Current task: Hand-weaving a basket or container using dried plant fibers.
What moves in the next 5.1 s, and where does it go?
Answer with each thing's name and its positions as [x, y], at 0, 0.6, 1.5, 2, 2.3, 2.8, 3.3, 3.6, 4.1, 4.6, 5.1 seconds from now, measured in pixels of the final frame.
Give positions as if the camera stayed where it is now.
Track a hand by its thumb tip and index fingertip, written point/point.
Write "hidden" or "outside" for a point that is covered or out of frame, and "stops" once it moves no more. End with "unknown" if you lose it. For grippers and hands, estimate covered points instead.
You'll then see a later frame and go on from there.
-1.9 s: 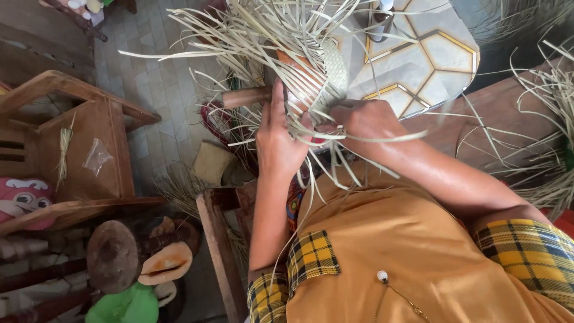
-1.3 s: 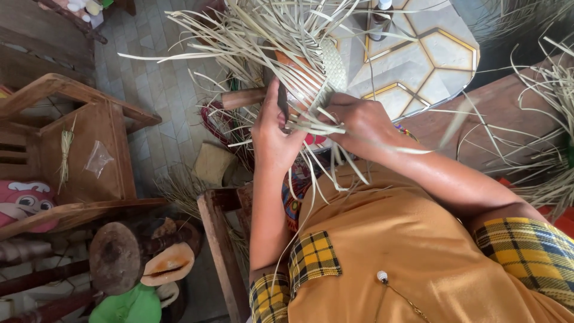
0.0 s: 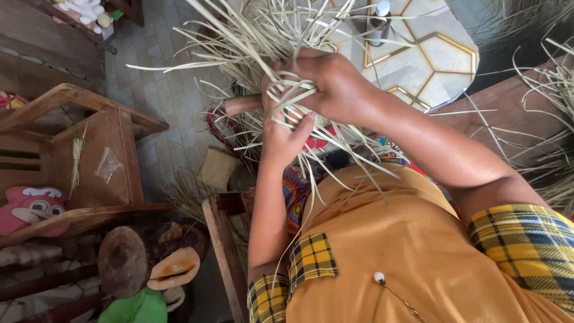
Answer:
partly woven straw basket with loose fiber ends: [300, 81] [308, 78] [313, 77] [310, 78] [309, 78] [314, 74] [312, 78] [313, 75] [311, 74] [324, 70] [320, 76]
left hand: [311, 113]/[290, 74] [304, 110]/[268, 61] [309, 110]/[285, 50] [312, 103]/[280, 52] [310, 106]/[277, 56] [329, 105]/[268, 52] [313, 104]/[273, 45] [315, 101]/[272, 54] [314, 101]/[272, 52] [325, 103]/[275, 42] [317, 108]/[278, 64]
right hand: [281, 100]/[284, 83] [325, 117]/[326, 110] [318, 120]/[316, 108] [316, 97]/[299, 84] [321, 100]/[307, 84] [327, 140]/[319, 129] [327, 121]/[345, 120] [307, 103]/[293, 94] [315, 103]/[326, 87] [331, 134]/[343, 119] [336, 119]/[352, 120]

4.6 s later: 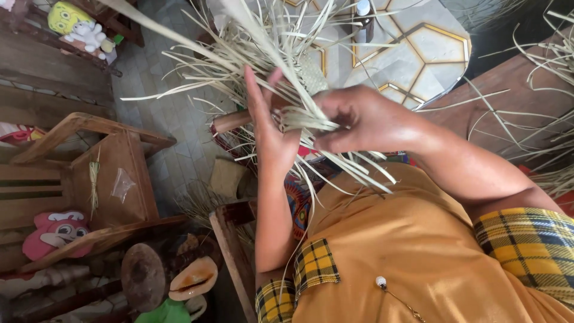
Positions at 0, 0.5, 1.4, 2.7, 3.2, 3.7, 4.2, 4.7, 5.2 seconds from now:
left hand: [305, 116]/[243, 68] [300, 120]/[255, 83] [299, 115]/[261, 67] [304, 114]/[261, 65] [303, 111]/[244, 64] [301, 106]/[248, 58] [302, 105]/[273, 59] [304, 103]/[268, 66] [304, 104]/[267, 55]
right hand: [308, 152]/[319, 136] [321, 130]/[338, 128] [305, 116]/[327, 122] [310, 97]/[300, 88] [311, 128]/[321, 126] [315, 117]/[310, 112] [300, 96]/[303, 86] [307, 77]/[277, 77] [324, 107]/[331, 98]

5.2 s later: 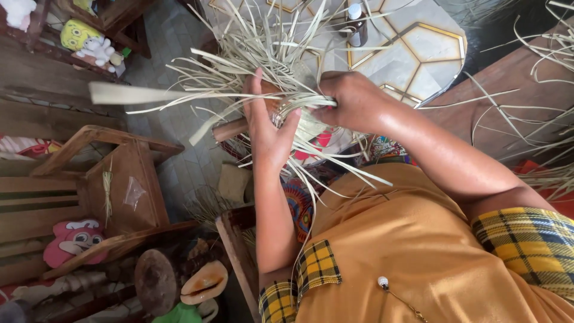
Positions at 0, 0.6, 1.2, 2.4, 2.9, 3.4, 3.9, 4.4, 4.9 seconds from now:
left hand: [296, 111]/[257, 67] [295, 113]/[256, 64] [292, 106]/[264, 77] [293, 113]/[249, 55] [290, 104]/[234, 64] [291, 99]/[236, 62] [295, 100]/[236, 52] [303, 96]/[243, 52] [191, 59]/[125, 45]
right hand: [316, 113]/[323, 103] [314, 117]/[331, 118] [303, 94]/[313, 87] [313, 115]/[330, 116] [300, 98]/[303, 84] [300, 95]/[309, 89] [293, 85]/[286, 71] [369, 81]/[353, 79] [377, 143]/[367, 134]

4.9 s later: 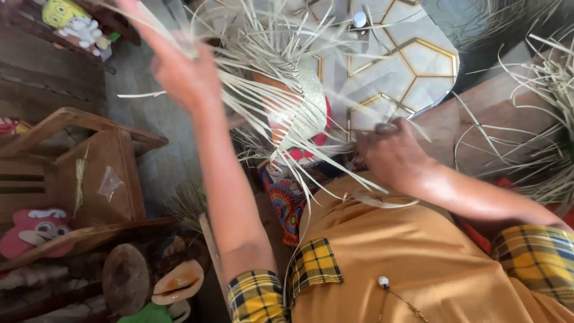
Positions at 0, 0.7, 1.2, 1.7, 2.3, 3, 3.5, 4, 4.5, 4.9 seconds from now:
partly woven straw basket with loose fiber ends: [294, 99] [278, 100] [283, 98] [288, 105] [287, 103] [292, 91] [286, 103] [285, 107] [285, 96] [283, 98]
long dried fiber strip: hidden hidden hidden hidden hidden [272, 199] [229, 221] [98, 223] [207, 197] [267, 255]
left hand: [196, 45]/[130, 20] [259, 160]/[262, 155] [200, 164]/[206, 156] [253, 96]/[262, 102] [239, 103]/[244, 88] [283, 96]/[288, 104] [272, 99]/[278, 103] [81, 91]/[87, 90] [270, 146]/[252, 152] [292, 146]/[292, 153]
right hand: [373, 148]/[364, 139] [264, 161]/[242, 133] [267, 153]/[226, 121] [211, 72]/[164, 70] [267, 72]/[292, 82] [249, 267]/[248, 264] [295, 103]/[295, 98] [298, 96]/[295, 99] [265, 189]/[263, 188] [265, 241]/[265, 248]

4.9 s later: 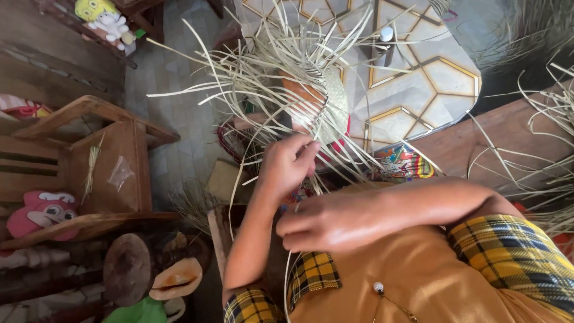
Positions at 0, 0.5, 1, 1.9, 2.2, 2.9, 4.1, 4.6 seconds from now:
partly woven straw basket with loose fiber ends: [314, 99] [312, 109] [296, 104] [302, 105] [304, 100] [307, 94] [313, 104] [310, 99]
long dried fiber strip: [289, 251] [271, 243] [270, 248] [262, 251] hidden hidden hidden hidden
left hand: [319, 146]/[319, 153] [294, 160]/[299, 161] [280, 157]/[287, 150] [277, 152]/[282, 152] [285, 151]/[284, 154] [293, 152]/[277, 164] [295, 147]/[290, 153] [296, 149]/[294, 152]
right hand: [291, 235]/[291, 243] [278, 71]/[281, 87] [292, 129]/[289, 133] [266, 152]/[272, 148] [268, 144]/[272, 136] [256, 133]/[265, 139] [312, 169]/[318, 166] [292, 154]/[298, 166]

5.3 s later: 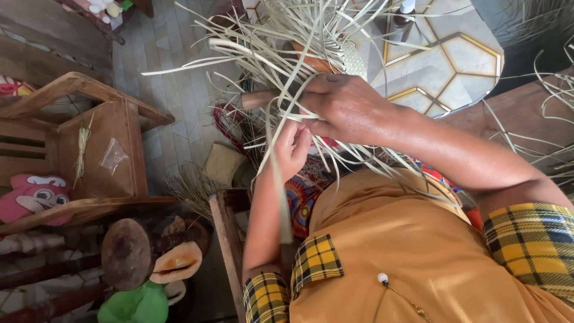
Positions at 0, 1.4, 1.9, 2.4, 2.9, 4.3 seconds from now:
left hand: [311, 130]/[309, 132] [322, 124]/[313, 121] [316, 123]/[304, 101] [319, 122]/[309, 99] [318, 127]/[283, 85] [321, 118]/[316, 93]
right hand: [303, 124]/[308, 108] [323, 113]/[328, 116] [321, 112]/[314, 100] [317, 118]/[311, 107] [329, 155]/[334, 143] [330, 112]/[321, 102]

